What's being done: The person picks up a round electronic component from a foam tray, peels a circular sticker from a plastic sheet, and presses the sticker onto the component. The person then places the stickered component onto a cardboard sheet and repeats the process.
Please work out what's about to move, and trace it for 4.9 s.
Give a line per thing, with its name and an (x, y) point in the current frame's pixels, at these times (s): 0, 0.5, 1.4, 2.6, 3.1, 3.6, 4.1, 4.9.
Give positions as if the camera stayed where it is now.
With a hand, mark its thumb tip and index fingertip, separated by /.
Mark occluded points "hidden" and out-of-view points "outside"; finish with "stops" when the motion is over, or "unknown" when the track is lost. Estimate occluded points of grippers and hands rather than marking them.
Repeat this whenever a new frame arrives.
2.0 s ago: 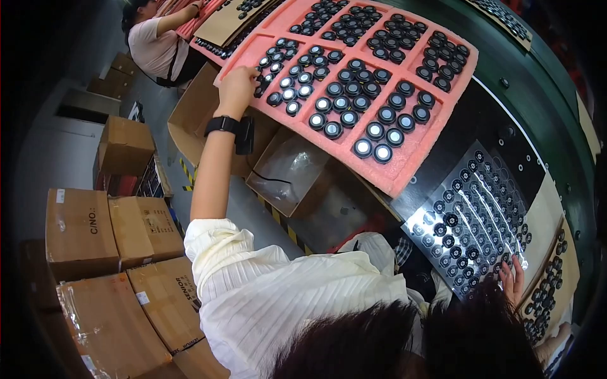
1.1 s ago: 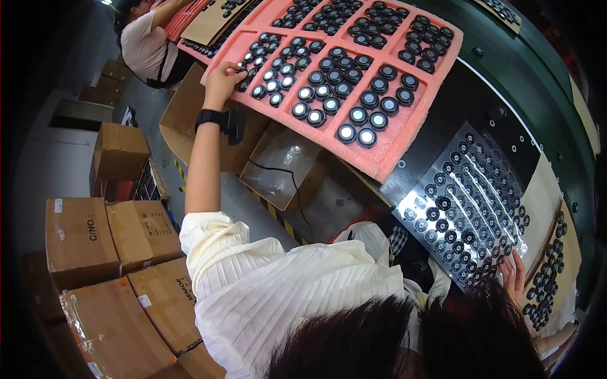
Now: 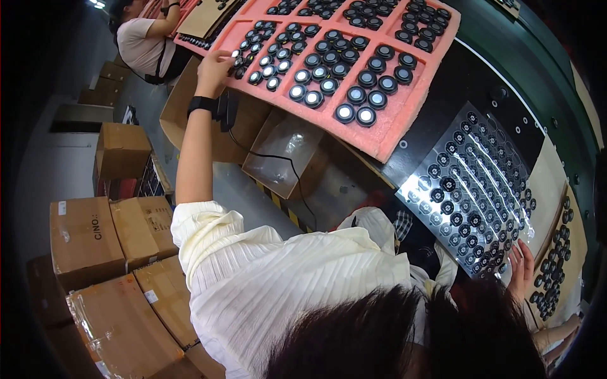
round black component: hidden hidden hidden hidden (232, 54) (222, 43) (222, 35) (226, 63)
left hand: (239, 61)/(236, 58) (234, 58)/(234, 53) (250, 60)/(245, 58) (237, 66)/(232, 62) (244, 56)/(236, 50) (219, 37)/(221, 41) (223, 32)/(223, 34) (228, 59)/(229, 60)
right hand: (522, 259)/(522, 244) (521, 260)/(521, 245) (519, 273)/(519, 259) (523, 268)/(524, 253) (522, 260)/(521, 247) (525, 274)/(525, 261) (528, 280)/(530, 268) (533, 260)/(532, 247)

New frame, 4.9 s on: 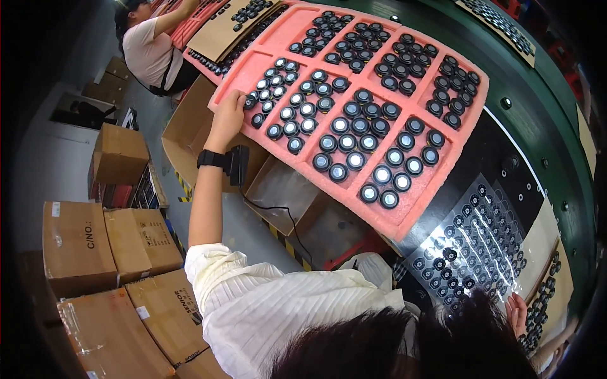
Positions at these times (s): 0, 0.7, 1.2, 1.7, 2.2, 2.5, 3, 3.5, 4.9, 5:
pink foam tray: (351, 98) (351, 98) (351, 98) (351, 98) (352, 93) (344, 87) (354, 82) (344, 108) (336, 127) (336, 127)
round black component: (241, 100) (237, 112) (226, 115) (244, 112) hidden hidden hidden hidden hidden hidden
left hand: (244, 98)/(244, 98) (243, 115)/(242, 108) (221, 108)/(225, 98) (241, 123)/(241, 110) (259, 126)/(247, 103) (204, 87)/(198, 88) (213, 80)/(209, 88) (172, 150)/(178, 154) (213, 230)/(221, 208) (196, 183)/(202, 169)
right hand: (517, 309)/(518, 297) (512, 315)/(514, 301) (510, 320)/(511, 308) (509, 322)/(510, 310) (478, 256)/(483, 216) (439, 165)/(441, 151) (445, 143)/(454, 144) (456, 119)/(454, 113) (483, 110)/(475, 99) (473, 156)/(465, 143)

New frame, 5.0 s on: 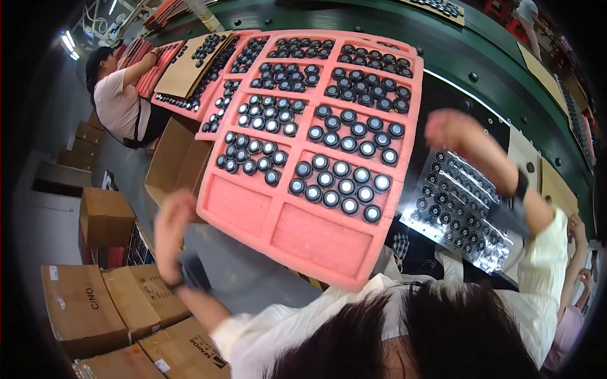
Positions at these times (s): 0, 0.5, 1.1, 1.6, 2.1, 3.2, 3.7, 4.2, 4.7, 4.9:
pink foam tray: (310, 135) (314, 132) (314, 138) (318, 116) (347, 99) (372, 94) stops
round black logo sticker: hidden hidden hidden hidden hidden hidden hidden (501, 253) (524, 260) (528, 255)
round black logo sticker: hidden hidden hidden hidden hidden hidden hidden (506, 220) (547, 249) (553, 246)
left hand: (199, 213)/(201, 200) (218, 141)/(226, 158) (219, 187)/(229, 196) (249, 188)/(258, 190) (341, 186)/(342, 179) (481, 197)/(477, 182) (466, 204)/(470, 182) (466, 200)/(471, 179) (531, 182)/(531, 167) (527, 189)/(529, 180)
right hand: (431, 126)/(422, 118) (394, 253)/(409, 206) (421, 175)/(414, 130) (406, 91)/(382, 65) (404, 53)/(388, 38) (481, 223)/(483, 219) (491, 248)/(496, 239) (496, 251)/(508, 229) (522, 265)/(546, 253) (526, 260)/(548, 250)

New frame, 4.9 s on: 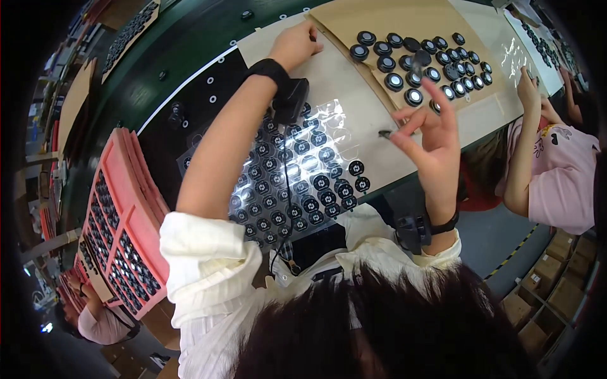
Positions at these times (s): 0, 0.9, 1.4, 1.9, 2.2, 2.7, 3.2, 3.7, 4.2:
round black component: (311, 36) (285, 154) (282, 151) (275, 170) (190, 153) (193, 160) (197, 170) (202, 183) (194, 186)
round black component: hidden hidden hidden hidden hidden (190, 111) (247, 140) (244, 155) (245, 169)
round black logo sticker: (386, 134) (289, 154) (283, 152) (278, 169) hidden hidden hidden hidden hidden
round black logo sticker: (419, 64) hidden hidden hidden (369, 62) (341, 98) (293, 127) (255, 154) (249, 170)
left hand: (323, 45)/(314, 35) (297, 174)/(276, 118) (301, 173)/(268, 120) (285, 185)/(260, 142) (196, 151)/(198, 141) (193, 116)/(183, 118) (250, 148)/(249, 127) (251, 180)/(227, 128) (239, 190)/(237, 137)
right hand: (392, 142)/(420, 79) (319, 147)/(332, 56) (324, 142)/(357, 45) (288, 152)/(328, 37) (352, 131)/(380, 74) (355, 131)/(354, 102) (305, 125)/(318, 125) (261, 142)/(292, 144) (248, 163)/(275, 160)

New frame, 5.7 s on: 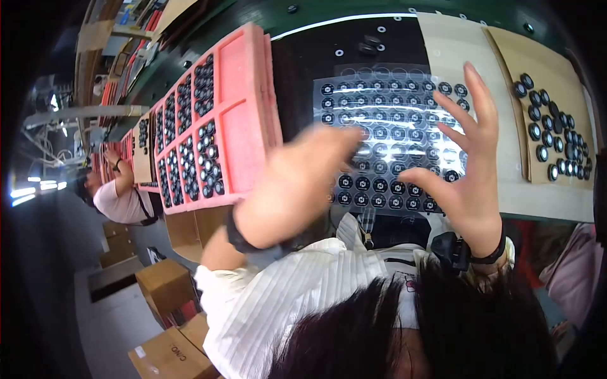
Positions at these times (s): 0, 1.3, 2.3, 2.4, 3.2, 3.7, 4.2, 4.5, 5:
round black component: (358, 138) (234, 149) stops
round black component: (367, 49) (367, 49) (367, 49) (367, 49) (377, 48) (414, 78) (454, 120) (462, 119) (448, 143)
round black logo sticker: hidden hidden (478, 180) (480, 181) (482, 155) (476, 111) (475, 125) (467, 123) (449, 144)
round black logo sticker: hidden hidden (476, 132) (477, 134) (507, 99) hidden hidden hidden hidden
left hand: (320, 155)/(339, 128) (340, 130)/(335, 115) (447, 152)/(470, 135) (448, 154)/(470, 136) (386, 59)/(378, 41) (413, 90)/(420, 72) (439, 133)/(458, 96) (445, 131)/(464, 94) (434, 144)/(454, 111)
right hand: (424, 151)/(468, 80) (350, 163)/(355, 157) (484, 180)/(482, 143) (485, 183)/(483, 144) (490, 161)/(507, 109) (481, 115)/(519, 61) (490, 129)/(503, 46) (490, 120)/(495, 48) (493, 119)/(516, 81)

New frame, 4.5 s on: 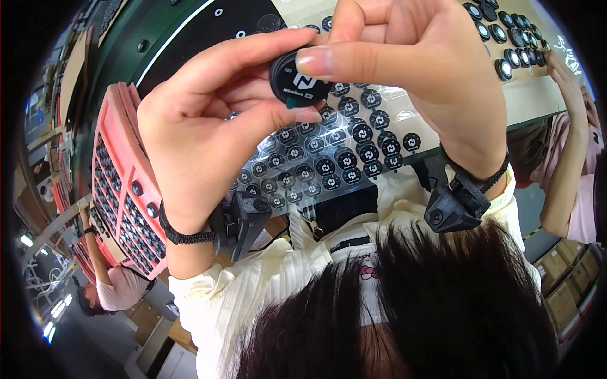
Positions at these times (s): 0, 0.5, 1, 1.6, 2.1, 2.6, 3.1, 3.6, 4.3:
round black component: (298, 78) (307, 114) hidden hidden (234, 162) (222, 167) (213, 174) (180, 212) (167, 229)
round black component: (269, 24) (269, 24) (269, 24) (307, 42) (266, 163) (272, 184) (228, 233) (170, 266) (155, 242)
round black logo sticker: (303, 81) (308, 115) hidden hidden hidden hidden hidden hidden hidden
round black logo sticker: hidden hidden (396, 69) (401, 64) (296, 129) (278, 123) (258, 124) (220, 191) hidden
left hand: (284, 108)/(286, 42) (290, 126)/(293, 69) (254, 32)/(244, 35) (313, 65)/(316, 39) (304, 151)/(257, 97) (301, 154)/(240, 95) (289, 144)/(216, 96) (223, 203)/(198, 181) (162, 238)/(152, 223)
right hand: (314, 62)/outside (364, 43)/outside (408, 68)/(413, 55) (413, 62)/(424, 67) (303, 111)/(343, 113) (305, 134)/(297, 83) (267, 137)/(276, 99) (346, 88)/outside (404, 91)/(425, 25)

